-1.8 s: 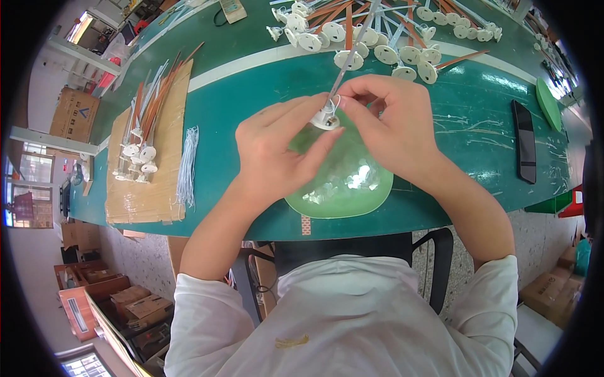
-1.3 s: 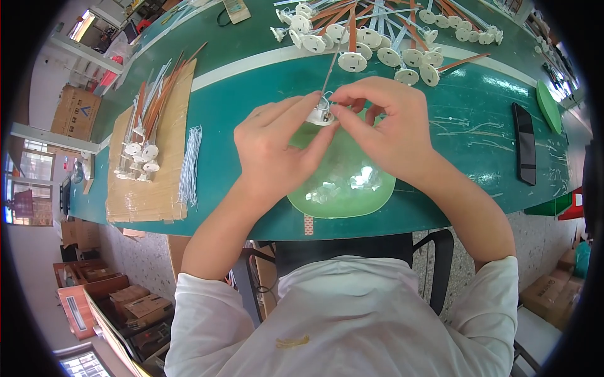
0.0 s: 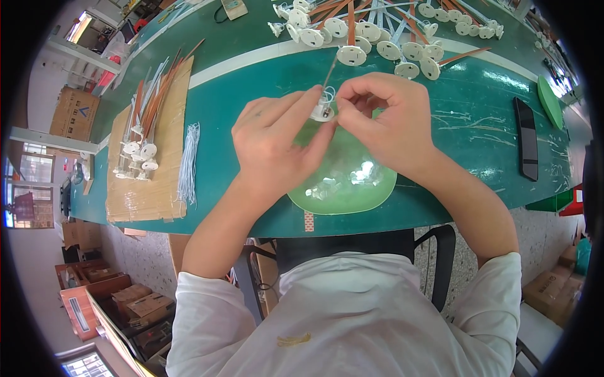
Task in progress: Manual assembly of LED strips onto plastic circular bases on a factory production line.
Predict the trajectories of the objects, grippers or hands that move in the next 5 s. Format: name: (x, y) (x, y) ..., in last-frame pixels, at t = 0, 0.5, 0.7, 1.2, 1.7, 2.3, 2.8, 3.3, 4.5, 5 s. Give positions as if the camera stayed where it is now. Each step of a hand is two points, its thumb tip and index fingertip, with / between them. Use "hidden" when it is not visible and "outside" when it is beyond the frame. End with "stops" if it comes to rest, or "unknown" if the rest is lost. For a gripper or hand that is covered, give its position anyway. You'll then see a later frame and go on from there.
LED strip with round white base: (329, 75) (304, 34) (304, 22) (279, 21) (296, 34) (245, 39) (240, 36) (247, 39) (276, 76) (257, 88)
left hand: (328, 120)/(322, 90) (317, 105)/(313, 78) (320, 116)/(320, 80) (314, 122)/(322, 82) (310, 119)/(328, 89) (286, 88)/(293, 62) (288, 94)/(296, 66) (296, 93)/(303, 69) (298, 108)/(299, 76) (307, 112)/(304, 81)
right hand: (346, 104)/(345, 97) (336, 108)/(338, 89) (343, 106)/(346, 90) (344, 118)/(346, 104) (343, 117)/(339, 102) (352, 176)/(340, 163) (342, 156)/(340, 150) (345, 126)/(331, 125) (337, 117)/(330, 108) (338, 112)/(340, 107)

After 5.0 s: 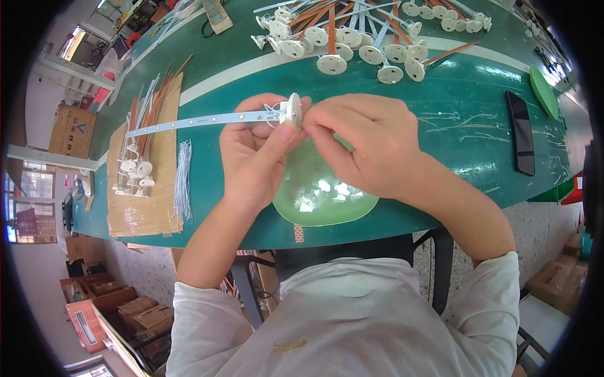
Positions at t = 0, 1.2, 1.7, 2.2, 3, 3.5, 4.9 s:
LED strip with round white base: (219, 119) (155, 107) (169, 89) stops
LED strip with round white base: (332, 37) (332, 37) (331, 29) (299, 4) (312, 60) (322, 29) (306, 37)
left hand: (287, 127)/(282, 95) (132, 152)/(124, 153) (349, 81)/(343, 59) (166, 89)/(190, 42) (292, 103)/(300, 96) (303, 113)/(298, 91) (300, 109)/(298, 98)
right hand: (317, 124)/(317, 120) (324, 116)/(331, 111) (329, 137)/(334, 141) (323, 129)/(329, 119) (326, 113)/(328, 95) (330, 110)/(339, 97) (332, 107)/(328, 91)

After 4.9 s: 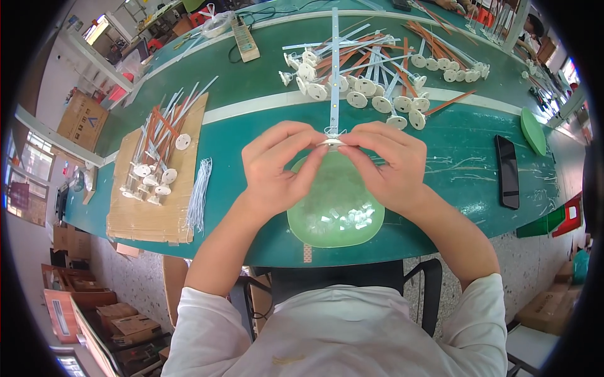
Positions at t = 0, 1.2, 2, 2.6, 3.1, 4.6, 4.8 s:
LED strip with round white base: (335, 87) (296, 92) (236, 123) (238, 122) (244, 122) (283, 135) (282, 136)
left hand: (323, 147)/(324, 138) (313, 144)/(328, 118) (316, 131)/(309, 109) (321, 136)/(316, 112) (323, 136)/(319, 112) (313, 136)/(331, 123) (316, 135)/(332, 123)
right hand: (349, 149)/(349, 136) (353, 141)/(354, 130) (342, 194)/(331, 187) (350, 217)/(340, 207) (345, 211)/(344, 206) (356, 141)/(352, 133) (354, 144)/(350, 138)

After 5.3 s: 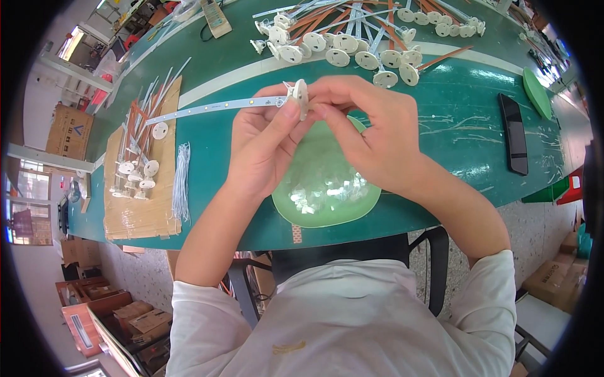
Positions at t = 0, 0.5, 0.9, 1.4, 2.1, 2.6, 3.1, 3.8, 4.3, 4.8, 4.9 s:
LED strip with round white base: (228, 105) (232, 105) (216, 102) (228, 100) (231, 103) (222, 104) (232, 106) (230, 92) (117, 74) hidden hidden
left hand: (290, 103)/(297, 82) (293, 104)/(299, 84) (269, 93)/(278, 73) (289, 106)/(297, 80) (291, 106)/(297, 81) (302, 117)/(298, 87) (291, 105)/(294, 85) (294, 107)/(299, 85) (161, 108)/(157, 107) (207, 74)/(194, 70) (265, 49)/(249, 42)
right hand: (325, 106)/(317, 92) (324, 111)/(320, 102) (319, 118)/(312, 112) (325, 112)/(318, 105) (323, 108)/(319, 98) (326, 114)/(322, 109) (324, 111)/(321, 105) (320, 117)/(316, 108) (314, 125)/(306, 111) (309, 183)/(299, 181) (307, 188)/(299, 185)

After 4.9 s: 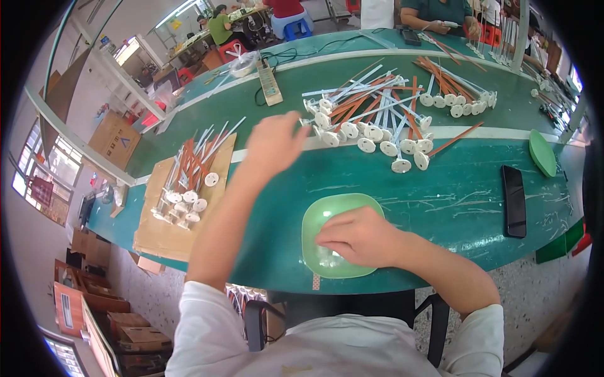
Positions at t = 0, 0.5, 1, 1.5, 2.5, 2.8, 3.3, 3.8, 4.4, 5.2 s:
LED strip with round white base: hidden (330, 107) (325, 100) (280, 122) (282, 197) (282, 201) (280, 201) (280, 198) (278, 192) (272, 186)
left hand: (310, 130)/(297, 121) (303, 127)/(293, 120) (278, 151)/(318, 158) (280, 162)/(314, 151) (337, 203)/(333, 174) (335, 206)/(330, 180) (331, 207)/(325, 178) (321, 203)/(319, 173) (321, 203)/(321, 174) (326, 203)/(324, 173)
right hand: (330, 247)/(324, 244) (332, 233)/(328, 231) (341, 195)/(339, 188) (360, 175)/(358, 171) (354, 191)/(354, 188) (354, 191)/(355, 189) (355, 190)/(352, 181) (351, 198)/(350, 191) (346, 200)/(342, 196) (343, 201)/(341, 194)

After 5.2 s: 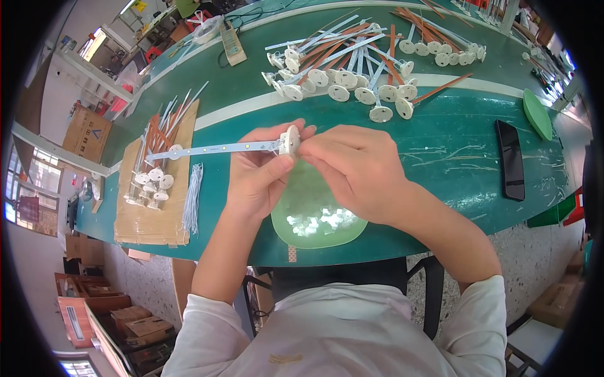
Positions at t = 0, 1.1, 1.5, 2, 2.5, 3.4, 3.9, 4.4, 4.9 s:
LED strip with round white base: (226, 148) (228, 154) (227, 152) (132, 125) (149, 142) stops
left hand: (291, 162)/(288, 127) (298, 171)/(291, 137) (294, 166)/(289, 131) (159, 141)/(151, 142) outside/(467, 366) (428, 374)/(461, 355) unknown
right hand: (313, 158)/(308, 148) (324, 166)/(310, 155) (315, 159)/(309, 155) (317, 145)/(319, 141) (328, 159)/(328, 158) (317, 182)/(316, 183) (318, 179)/(316, 180) (321, 173)/(320, 174) (320, 176)/(318, 176)

